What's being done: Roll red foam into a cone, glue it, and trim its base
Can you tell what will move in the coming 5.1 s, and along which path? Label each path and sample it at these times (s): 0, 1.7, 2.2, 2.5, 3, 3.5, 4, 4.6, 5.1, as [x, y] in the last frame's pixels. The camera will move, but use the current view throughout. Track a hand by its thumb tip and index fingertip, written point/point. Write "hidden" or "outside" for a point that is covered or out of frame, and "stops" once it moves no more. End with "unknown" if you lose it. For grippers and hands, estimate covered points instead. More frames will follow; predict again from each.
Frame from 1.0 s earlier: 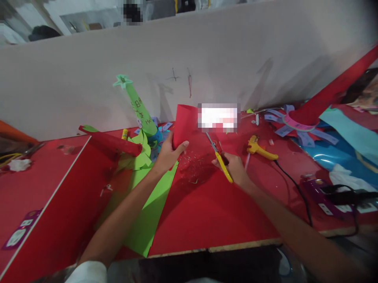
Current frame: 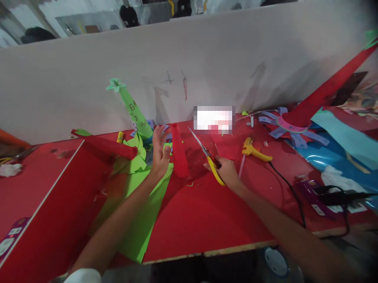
yellow and red handled scissors: [209, 158] [206, 156] [203, 155] [201, 156] stops
right hand: [203, 163]/[216, 168] [208, 163]/[215, 161] [210, 163]/[211, 159] [210, 160]/[209, 162] [207, 167]/[205, 168] [207, 167]/[205, 169] [206, 167]/[204, 169] stops

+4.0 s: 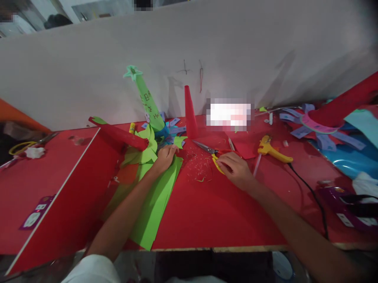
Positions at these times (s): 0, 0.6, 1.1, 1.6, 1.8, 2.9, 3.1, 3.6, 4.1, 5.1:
lime green foam sheet: [151, 200] [151, 200] [151, 200] [150, 199] [150, 199] [151, 202] [150, 202] [151, 201] [151, 202] [186, 197]
left hand: [175, 143]/[177, 155] [178, 146]/[179, 155] [176, 144]/[174, 158] [153, 135]/[167, 150] [151, 134]/[165, 149] [171, 142]/[173, 148] [173, 146]/[174, 149] [176, 147]/[174, 152] [172, 145]/[174, 147] [218, 147]/[221, 146]
right hand: [218, 163]/[216, 165] [218, 164]/[215, 167] [218, 165]/[215, 167] [218, 165]/[214, 167] [217, 166]/[214, 168] [217, 166]/[215, 169] [217, 166]/[215, 169] [216, 167]/[214, 170] [215, 168]/[213, 171] [210, 169]/[208, 171]

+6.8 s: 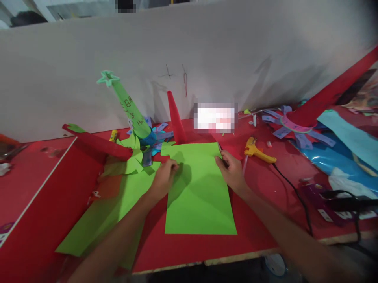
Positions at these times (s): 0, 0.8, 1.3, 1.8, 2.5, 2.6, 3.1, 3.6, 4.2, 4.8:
plain red foam cone: [176, 119] [176, 119] [176, 119] [176, 119] [176, 119] [176, 119] [176, 119] [159, 131] [174, 118] [175, 118]
yellow and red handled scissors: [201, 157] [201, 157] [201, 156] [201, 156] [208, 154] [198, 143] [207, 159] [218, 179] stops
lime green foam sheet: [200, 186] [175, 166] [179, 187] [177, 183] [172, 192] [181, 201] [185, 212] stops
left hand: [175, 167]/[176, 170] [151, 150]/[153, 153] [160, 155]/[160, 159] [155, 153]/[158, 155] [161, 156]/[163, 157] [167, 161]/[168, 160] [173, 177]/[175, 177] [175, 176]/[178, 176] stops
right hand: [215, 157]/[219, 163] [208, 164]/[206, 158] [207, 166]/[204, 157] [211, 165]/[204, 160] [214, 162]/[209, 159] [212, 162]/[208, 161] [181, 146]/[166, 140] [182, 130]/[174, 124] [177, 133]/[181, 123] [174, 132]/[184, 114]

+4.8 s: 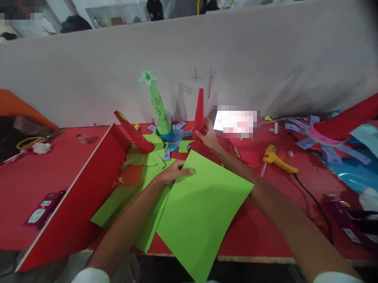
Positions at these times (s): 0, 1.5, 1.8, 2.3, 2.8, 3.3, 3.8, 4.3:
lime green foam sheet: [201, 206] [204, 185] [203, 183] [216, 166] [220, 160] [213, 157] [210, 165] [204, 163]
left hand: [194, 171]/[195, 171] [189, 156]/[187, 153] [185, 153]/[183, 154] [198, 174]/[193, 145] [195, 173]/[194, 166] [185, 156]/[187, 151] [187, 158]/[187, 157] [185, 155]/[182, 151]
right hand: [195, 130]/[205, 114] [224, 152]/[225, 156] [227, 152]/[231, 160] [245, 143]/[247, 152] [250, 142]/[251, 151] [241, 144]/[240, 149] [229, 150]/[224, 151] unknown

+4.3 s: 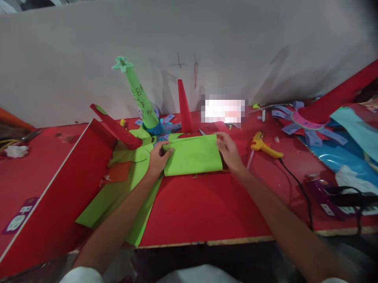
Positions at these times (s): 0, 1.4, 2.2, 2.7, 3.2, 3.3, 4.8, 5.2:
left hand: [173, 149]/[170, 144] [166, 143]/[162, 142] [176, 150]/[170, 135] [179, 153]/[172, 136] [176, 149]/[171, 139] stops

